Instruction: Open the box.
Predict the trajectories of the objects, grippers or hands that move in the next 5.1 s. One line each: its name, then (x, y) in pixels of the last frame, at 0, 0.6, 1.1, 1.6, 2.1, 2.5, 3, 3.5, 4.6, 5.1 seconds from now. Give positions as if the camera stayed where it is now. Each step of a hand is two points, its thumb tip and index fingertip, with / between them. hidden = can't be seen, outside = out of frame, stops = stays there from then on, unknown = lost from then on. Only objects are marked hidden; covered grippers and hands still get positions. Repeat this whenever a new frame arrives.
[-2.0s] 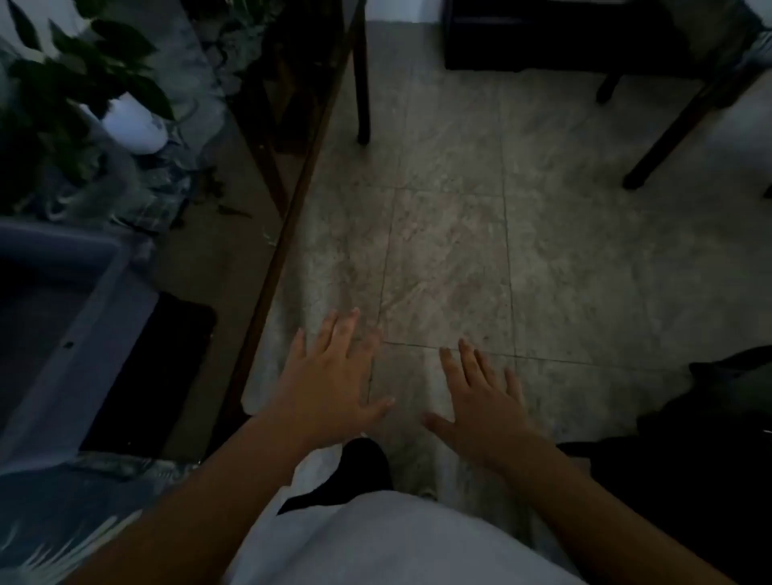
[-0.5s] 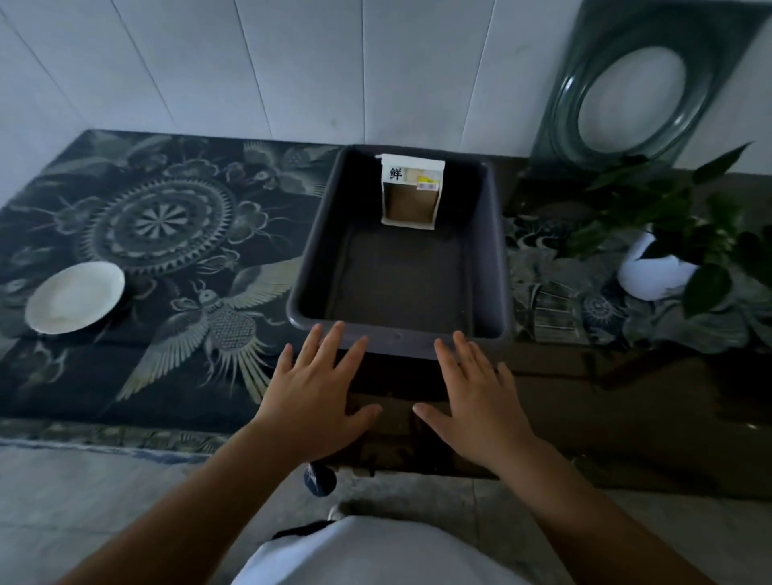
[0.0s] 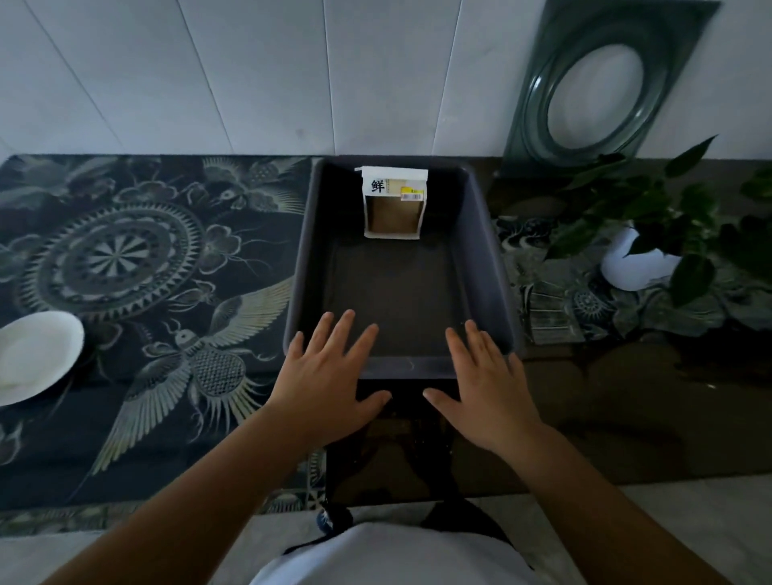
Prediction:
white paper bread bag with window: (393, 203) (393, 203) (392, 198) (392, 202) (394, 214) (401, 274) (395, 340) stops
left hand: (389, 391)/(372, 320) (402, 265)/(387, 215) (380, 189)/(382, 154) (364, 179)/(377, 160) (367, 188)/(381, 169) (370, 252)/(390, 213) (374, 330)/(382, 305) (369, 331)/(372, 323) (359, 317)/(363, 314) (364, 306)/(368, 309)
right hand: (424, 385)/(451, 323) (422, 265)/(441, 220) (406, 189)/(408, 160) (411, 176)/(405, 163) (420, 183)/(413, 172) (432, 241)/(423, 222) (414, 317)/(416, 308) (431, 332)/(431, 329) (427, 333)/(423, 323) (429, 313)/(426, 319)

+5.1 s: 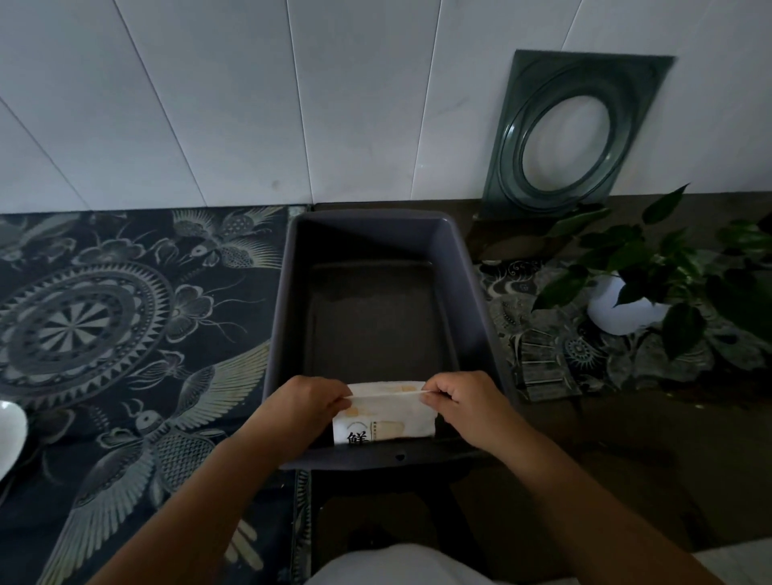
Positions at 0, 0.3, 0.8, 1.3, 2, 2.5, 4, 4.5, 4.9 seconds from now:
white paper bread bag with window: (384, 416) (391, 407) (391, 414) (395, 413) (391, 416) (396, 414) (388, 394) (385, 403) (376, 395)
left hand: (348, 391)/(353, 392) (347, 418)/(356, 391) (351, 401)/(353, 408) (351, 401)/(362, 386) (348, 397)/(360, 391) (366, 415)/(370, 411) (339, 465)/(356, 415) (323, 463)/(356, 446) (325, 446)/(362, 431)
right hand: (420, 393)/(417, 399) (428, 397)/(422, 402) (429, 394)/(428, 397) (430, 390)/(431, 400) (416, 394)/(424, 408) (402, 396)/(406, 403) (442, 436)/(450, 410) (411, 427)/(423, 419) unknown

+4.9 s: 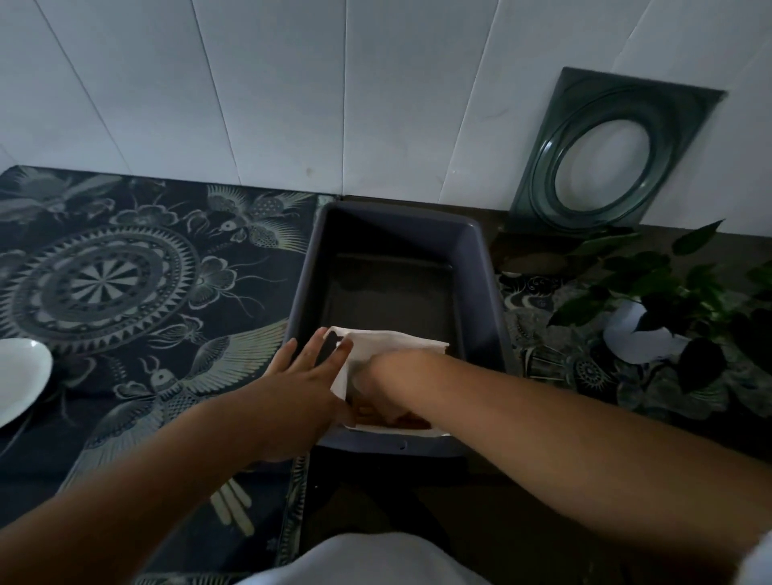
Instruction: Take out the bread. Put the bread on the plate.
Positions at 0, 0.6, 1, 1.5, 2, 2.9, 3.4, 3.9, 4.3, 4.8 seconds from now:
white paper bread bag with window: (386, 382) (400, 375) (398, 374) (392, 389) (383, 364) stops
stack of brown bread slices: hidden hidden hidden (394, 360) (443, 312) (454, 533) (465, 571) outside hidden hidden
left hand: (332, 422)/(370, 414) (344, 409)/(372, 396) (367, 396)/(382, 370) (377, 391)/(361, 305) (421, 324)/(410, 268) (419, 495)/(401, 454) (415, 563)/(404, 523) outside unknown

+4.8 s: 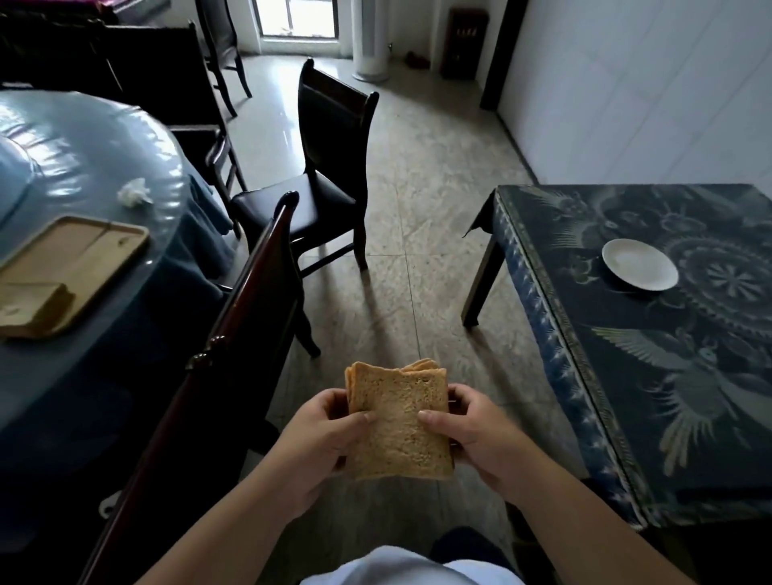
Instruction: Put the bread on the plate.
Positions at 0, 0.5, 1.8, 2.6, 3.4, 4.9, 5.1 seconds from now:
stack of brown bread slices: (398, 420) (409, 293) (471, 169) (567, 214) (641, 234) (661, 255) (660, 254)
left hand: (379, 416)/(368, 398) (394, 287)/(387, 282) (460, 163)/(465, 162) (561, 202)/(567, 205) (639, 220)/(641, 226) (648, 248)/(655, 245) (649, 248)/(653, 242)
right hand: (415, 416)/(420, 396) (421, 287)/(424, 281) (481, 166)/(488, 168) (579, 214)/(587, 223) (650, 239)/(662, 240) (660, 253)/(676, 271) (658, 252)/(673, 269)

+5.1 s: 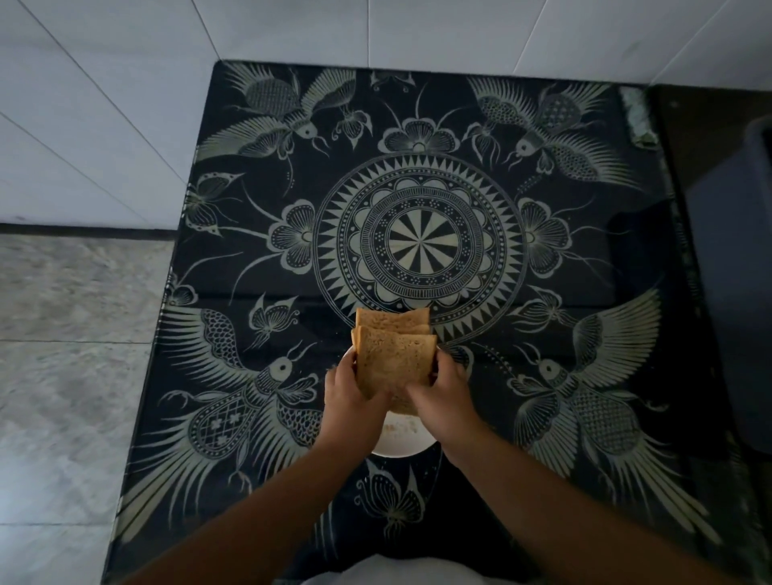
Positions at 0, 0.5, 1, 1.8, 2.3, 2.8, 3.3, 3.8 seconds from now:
stack of brown bread slices: (394, 361) (395, 364) (394, 373) (394, 378) (394, 387) (394, 388) (394, 387) (396, 394)
left hand: (387, 384)/(359, 346) (384, 394)/(352, 349) (381, 413)/(355, 373) (382, 427)/(358, 385) (377, 440)/(369, 406) (385, 428)/(377, 396) (386, 417)/(371, 372) (382, 421)/(340, 363)
right hand: (402, 377)/(420, 346) (408, 384)/(434, 350) (393, 413)/(426, 369) (391, 429)/(426, 381) (392, 439)/(418, 392) (395, 425)/(419, 383) (396, 413)/(415, 368) (404, 425)/(432, 357)

